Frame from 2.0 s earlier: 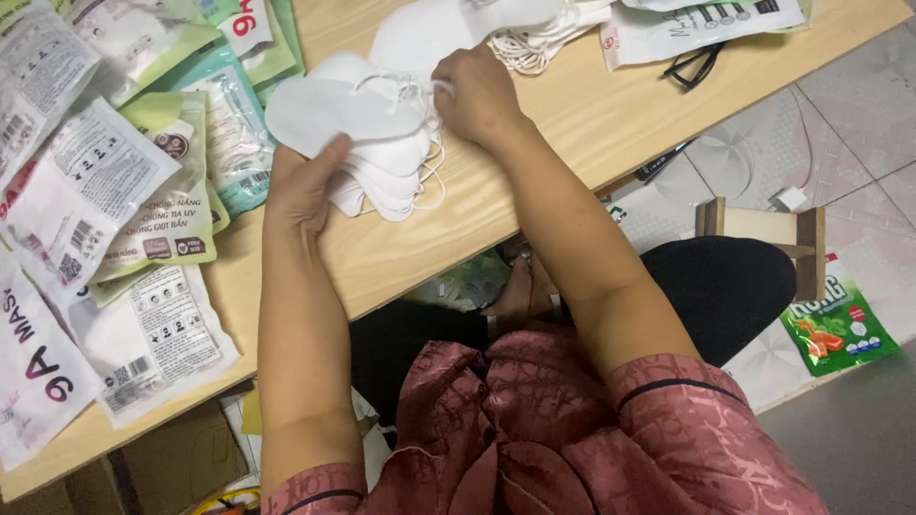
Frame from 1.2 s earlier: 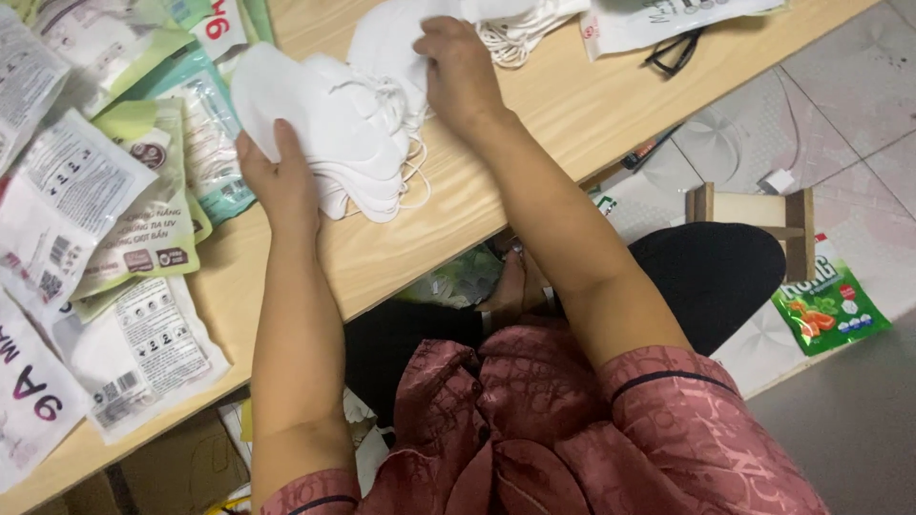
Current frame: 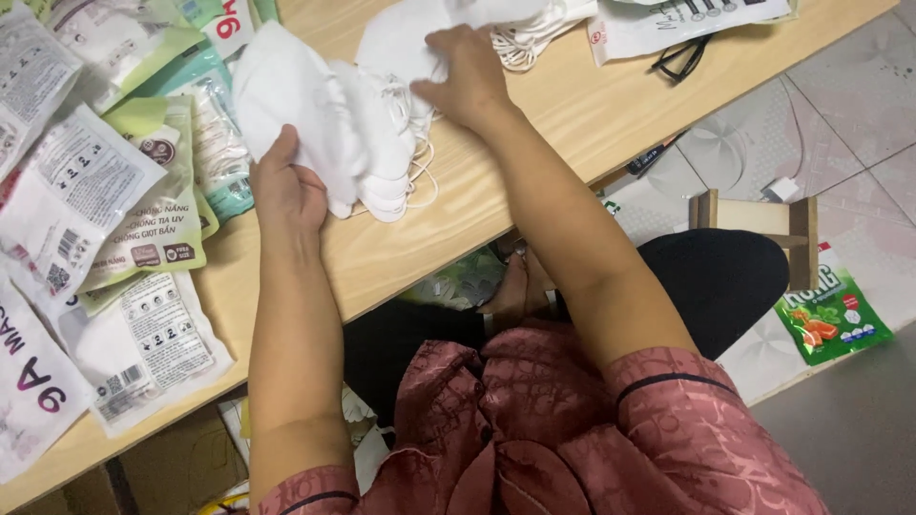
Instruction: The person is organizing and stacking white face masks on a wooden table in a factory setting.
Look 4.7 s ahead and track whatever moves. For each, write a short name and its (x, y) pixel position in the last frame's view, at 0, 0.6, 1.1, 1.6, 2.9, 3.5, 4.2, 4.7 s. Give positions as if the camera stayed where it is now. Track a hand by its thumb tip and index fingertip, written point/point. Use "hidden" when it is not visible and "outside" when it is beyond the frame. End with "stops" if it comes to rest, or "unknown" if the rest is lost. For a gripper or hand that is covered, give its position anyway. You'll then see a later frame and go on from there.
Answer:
stack of white face masks: (341, 136) (344, 135) (346, 133) (346, 133) (346, 130) (358, 132) (362, 124) (360, 112)
white face mask: (293, 103) (320, 114) (331, 114) (332, 115) hidden hidden hidden hidden
white face mask: (398, 43) (402, 34) (421, 24) (462, 35) (341, 105) hidden hidden hidden
white face mask: hidden hidden hidden (407, 61) (407, 32) (359, 78) stops
left hand: (289, 130)/(269, 127) (312, 132)/(280, 108) (307, 140)/(314, 118) (302, 114)/(316, 114) (296, 137)/(294, 116) (290, 110)/(308, 101) (318, 118)/(323, 105) (297, 114)/(320, 103)
right hand: (414, 86)/(427, 42) (455, 14)/(438, 1) outside outside (433, 19)/(443, 7) (388, 70)/(383, 61) (381, 72)/(383, 53) (394, 58)/(391, 31)

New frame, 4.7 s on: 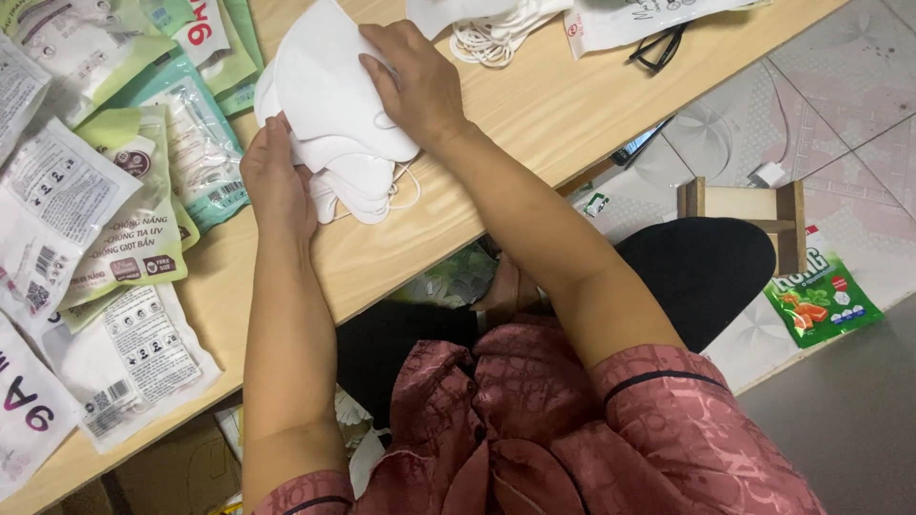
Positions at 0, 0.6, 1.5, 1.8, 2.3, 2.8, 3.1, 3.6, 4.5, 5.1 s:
stack of white face masks: (336, 114) (320, 115) (328, 108) (316, 95) (339, 115) (326, 110) (235, 106) (251, 106) (300, 128) (308, 129)
small pile of white face masks: hidden hidden hidden hidden hidden hidden (328, 135) (351, 66) (297, 64) (367, 59)
white face mask: (332, 79) (311, 79) (323, 86) hidden hidden hidden hidden hidden hidden hidden
left hand: (272, 119)/(296, 106) (237, 119)/(292, 90) (285, 117)/(281, 109) (309, 118)/(288, 117) (308, 128)/(226, 83) (315, 126)/(236, 79) (229, 130)/(200, 109) (236, 131)/(215, 111) (242, 111)/(282, 121) (238, 113)/(264, 105)
right hand: (368, 58)/(363, 30) (333, 128)/(328, 68) (404, 8)/outside (314, 144)/(307, 115) (332, 83)/(344, 14) (334, 75)/(341, 34) (305, 180)/(286, 91) (364, 110)/(353, 58) (361, 40)/(359, 31) (397, 64)/(410, 48)

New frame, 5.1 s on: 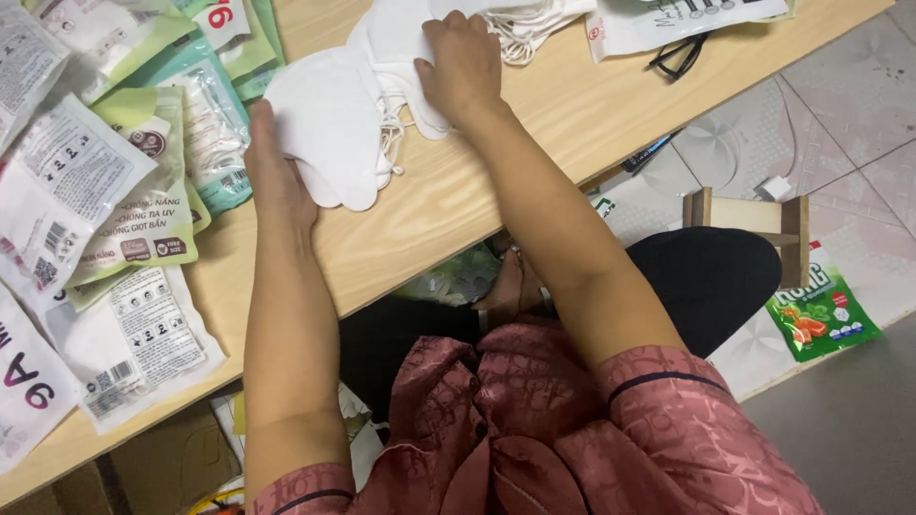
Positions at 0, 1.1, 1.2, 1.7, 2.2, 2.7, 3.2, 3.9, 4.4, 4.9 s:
stack of white face masks: (329, 122) (324, 122) (324, 121) (325, 121) (326, 123) (329, 139) (324, 130) (324, 124) (333, 142) (330, 124)
white face mask: hidden hidden hidden (396, 44) (394, 38) (346, 82) (328, 108) (320, 114) hidden hidden
white face mask: hidden hidden hidden hidden hidden hidden hidden (395, 46) (319, 77) (326, 106)
left hand: (263, 102)/(286, 95) (306, 136)/(309, 116) (304, 135)/(310, 117) (306, 133)/(311, 116) (306, 116)/(307, 114) (298, 131)/(304, 130) (309, 109)/(307, 130) (304, 133)/(304, 109) (281, 99)/(308, 103) (283, 114)/(288, 107)
right hand: (420, 60)/(434, 45) (464, 67)/(439, 47) (455, 59)/(440, 41) (429, 56)/(426, 56) (407, 22)/(407, 25) (382, 51)/(377, 47) (356, 114)/(346, 106) (437, 61)/(430, 62) (355, 98)/(347, 94) (410, 95)/(421, 57)

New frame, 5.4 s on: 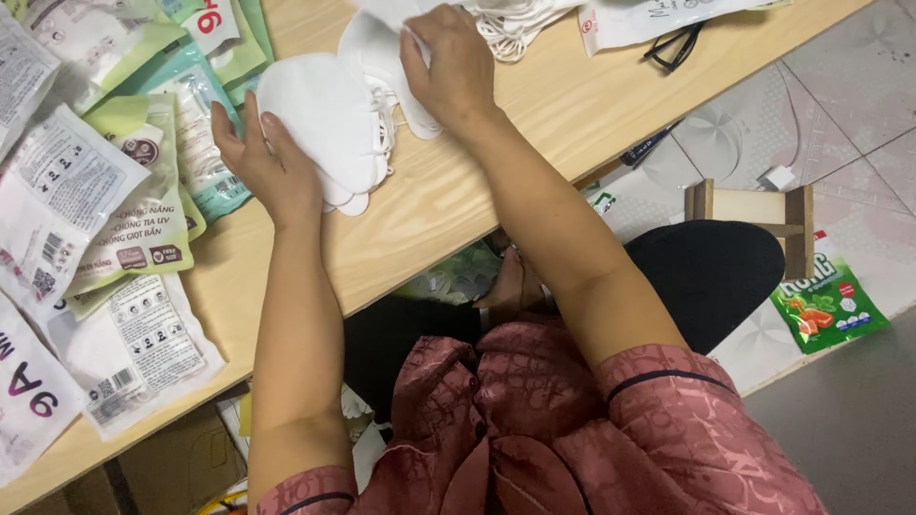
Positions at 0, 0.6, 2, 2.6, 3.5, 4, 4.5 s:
stack of white face masks: (326, 126) (325, 129) (328, 132) (328, 135) (336, 126) (308, 125) (331, 130)
white face mask: (389, 21) (320, 101) (325, 121) (328, 125) hidden hidden hidden
white face mask: hidden hidden (377, 39) (381, 23) (330, 97) (279, 99) (327, 109)
left hand: (264, 121)/(248, 93) (294, 125)/(247, 95) (285, 115)/(297, 118) (279, 113)/(300, 120) (294, 128)/(285, 134) (270, 147)/(253, 160) (281, 146)/(290, 117)
right hand: (407, 35)/(403, 31) (334, 109)/(335, 109) (401, 50)/(398, 46) (396, 44)/(392, 38) (404, 104)/(408, 65) (389, 72)/(409, 51) (436, 91)/(420, 76)

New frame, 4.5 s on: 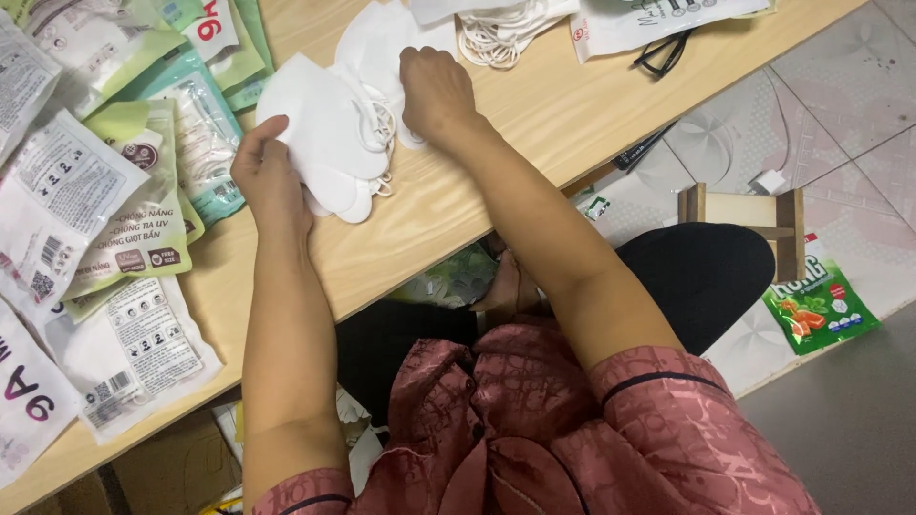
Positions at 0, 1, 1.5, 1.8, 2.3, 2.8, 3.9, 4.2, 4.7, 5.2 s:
white face mask: hidden (377, 49) (368, 39) (352, 32) (308, 112) (315, 115) hidden hidden hidden hidden
white face mask: hidden hidden hidden hidden hidden hidden (384, 47) (377, 39) (311, 100) (302, 106)
left hand: (277, 152)/(285, 123) (286, 141)/(227, 105) (280, 148)/(276, 120) (274, 116)/(286, 122) (267, 133)/(264, 124) (269, 125)/(265, 125) (289, 137)/(282, 113) (281, 144)/(280, 119) (287, 133)/(282, 122) (279, 144)/(230, 106)
right hand: (430, 97)/(414, 83) (390, 89)/(408, 65) (405, 43)/(405, 45) (388, 43)/(390, 47) (389, 67)/(391, 54) (428, 72)/(410, 76) (401, 83)/(405, 79) (412, 41)/(412, 45) (343, 94)/(341, 93) (414, 77)/(404, 77)

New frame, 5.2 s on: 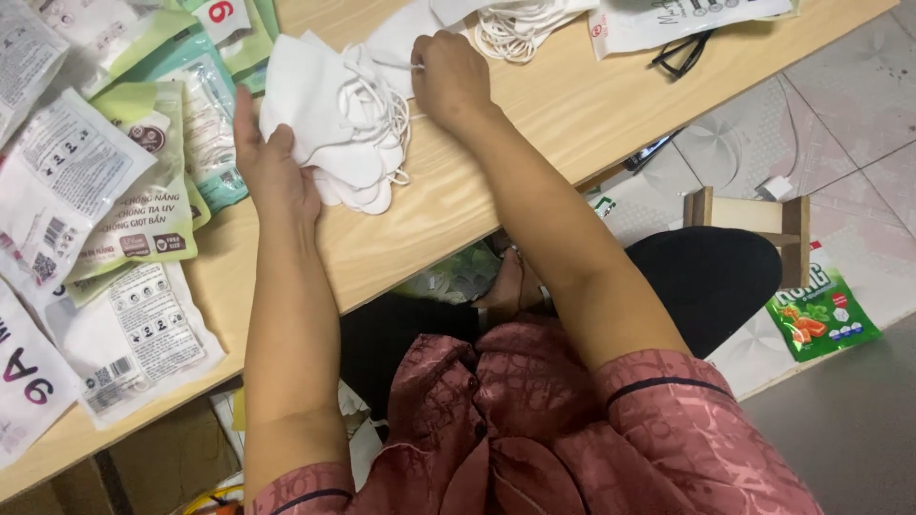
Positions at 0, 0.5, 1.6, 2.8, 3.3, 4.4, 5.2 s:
stack of white face masks: (332, 122) (338, 122) (333, 116) (334, 119) (268, 92) (361, 112) (345, 127)
white face mask: (398, 40) (325, 79) (316, 82) hidden hidden hidden hidden
white face mask: hidden (416, 55) (402, 36) (320, 81) (230, 63) hidden hidden
bunch of white face masks: hidden hidden hidden hidden (354, 137) (421, 75) (420, 64)
left hand: (291, 130)/(242, 90) (305, 113)/(304, 112) (286, 126)/(284, 103) (287, 106)/(283, 121) (225, 114)/(227, 79) (312, 97)/(311, 113) (297, 103)/(284, 130)
right hand: (429, 68)/(418, 67) (338, 115)/(342, 114) (431, 11)/outside (330, 125)/(318, 124) (332, 130)/(354, 37) (431, 17)/(432, 19) (427, 45)/(434, 29)

